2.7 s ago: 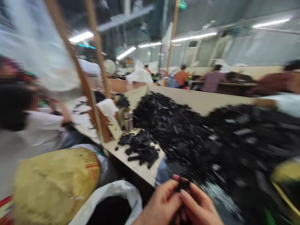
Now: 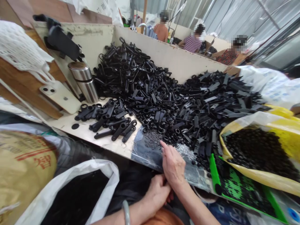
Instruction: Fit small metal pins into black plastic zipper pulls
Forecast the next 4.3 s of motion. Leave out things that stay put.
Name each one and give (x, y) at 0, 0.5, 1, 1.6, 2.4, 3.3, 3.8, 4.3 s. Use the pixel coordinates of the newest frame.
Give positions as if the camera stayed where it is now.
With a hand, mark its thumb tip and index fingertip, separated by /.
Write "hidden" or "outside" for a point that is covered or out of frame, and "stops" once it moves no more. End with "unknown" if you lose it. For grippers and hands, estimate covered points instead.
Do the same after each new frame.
black plastic zipper pull: (167, 186) (155, 168) (144, 151) hidden hidden hidden hidden hidden
black plastic zipper pull: hidden hidden hidden hidden (136, 95) hidden hidden (206, 172)

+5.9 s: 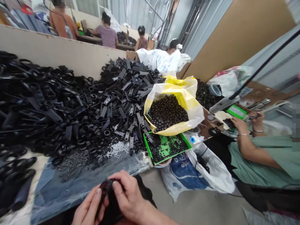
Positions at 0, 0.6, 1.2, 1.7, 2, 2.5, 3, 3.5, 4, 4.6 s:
black plastic zipper pull: (104, 193) (97, 216) (90, 223) (91, 219) (97, 191) (84, 206) (78, 216) (40, 212) (56, 201) (61, 196)
thin metal-tipped pin tool: hidden hidden hidden hidden (117, 172) (112, 172) (104, 164) (98, 158) (102, 158) hidden
left hand: (102, 189)/(104, 185) (98, 202)/(112, 197) (93, 207)/(107, 211) (103, 213)/(114, 197) (91, 199)/(102, 178) (90, 199)/(94, 196) (83, 209)/(90, 201) (59, 196)/(54, 200) (56, 198)/(63, 199) (53, 199)/(65, 189)
right hand: (115, 182)/(108, 180) (110, 200)/(106, 198) (105, 205)/(93, 211) (103, 205)/(94, 200) (97, 184)/(98, 179) (91, 184)/(90, 187) (89, 203)/(86, 193) (94, 159)/(95, 158) (98, 154)/(99, 156) (86, 168)/(86, 173)

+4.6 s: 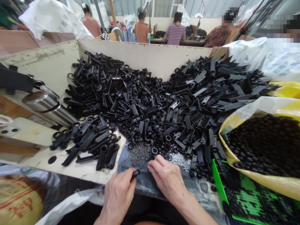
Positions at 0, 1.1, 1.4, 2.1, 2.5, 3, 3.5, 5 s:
black plastic zipper pull: (134, 176) (138, 179) (140, 181) (151, 193) (153, 193) (160, 193) (157, 190) (146, 183)
thin metal-tipped pin tool: hidden (175, 181) (176, 186) hidden hidden (194, 194) hidden hidden
left hand: (130, 174)/(136, 171) (151, 174)/(149, 178) (154, 176)/(151, 181) (164, 180)/(153, 191) (165, 180)/(157, 190) (167, 198)/(169, 185) (162, 203)/(164, 191) (152, 180)/(153, 186)
right hand: (152, 163)/(150, 166) (156, 175)/(153, 177) (157, 179)/(154, 182) (168, 185)/(163, 183) (170, 186)/(166, 186) (174, 183)/(171, 183) (165, 188)/(161, 187) (166, 182)/(162, 174)

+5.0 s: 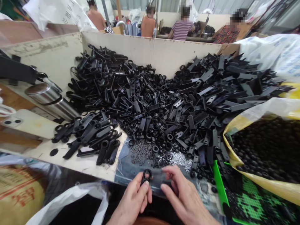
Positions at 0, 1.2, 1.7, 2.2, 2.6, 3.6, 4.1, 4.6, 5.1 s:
black plastic zipper pull: (145, 181) (146, 180) (151, 180) (157, 179) (147, 170) (153, 176) (155, 174) (142, 189) hidden
thin metal-tipped pin tool: hidden hidden hidden (203, 162) hidden hidden hidden hidden (143, 134)
right hand: (165, 181)/(161, 172) (163, 189)/(152, 181) (166, 194)/(164, 186) (201, 163)/(201, 169) (167, 192)/(162, 180) (161, 194)/(156, 185) (162, 183)/(162, 169) (146, 197)/(144, 184) (142, 137)/(139, 135)

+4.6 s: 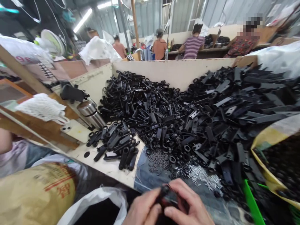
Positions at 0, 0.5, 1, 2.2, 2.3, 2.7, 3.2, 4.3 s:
black plastic zipper pull: hidden hidden (170, 142) (153, 177) (152, 186) (154, 181) (169, 189) (169, 202)
thin metal-tipped pin tool: hidden (160, 142) (185, 146) hidden hidden (172, 159) hidden hidden
left hand: (157, 197)/(161, 185) (117, 141)/(114, 130) (126, 151)/(124, 139) (134, 171)/(135, 162) unknown
right hand: (166, 203)/(163, 190) (160, 145)/(156, 143) (175, 144)/(171, 144) (158, 197)/(155, 193) (156, 197)/(154, 191) (174, 160)/(173, 161) (179, 189)/(173, 174) (175, 204)/(169, 186)

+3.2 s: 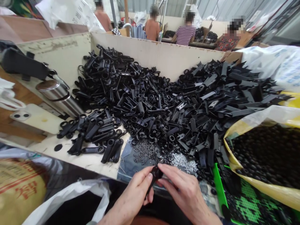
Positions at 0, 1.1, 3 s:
black plastic zipper pull: (153, 179) (153, 192) (125, 169)
left hand: (155, 172)/(155, 169) (152, 194)/(159, 181) (134, 168)/(132, 162)
right hand: (163, 179)/(158, 166) (158, 193)/(154, 176) (149, 164)/(145, 167)

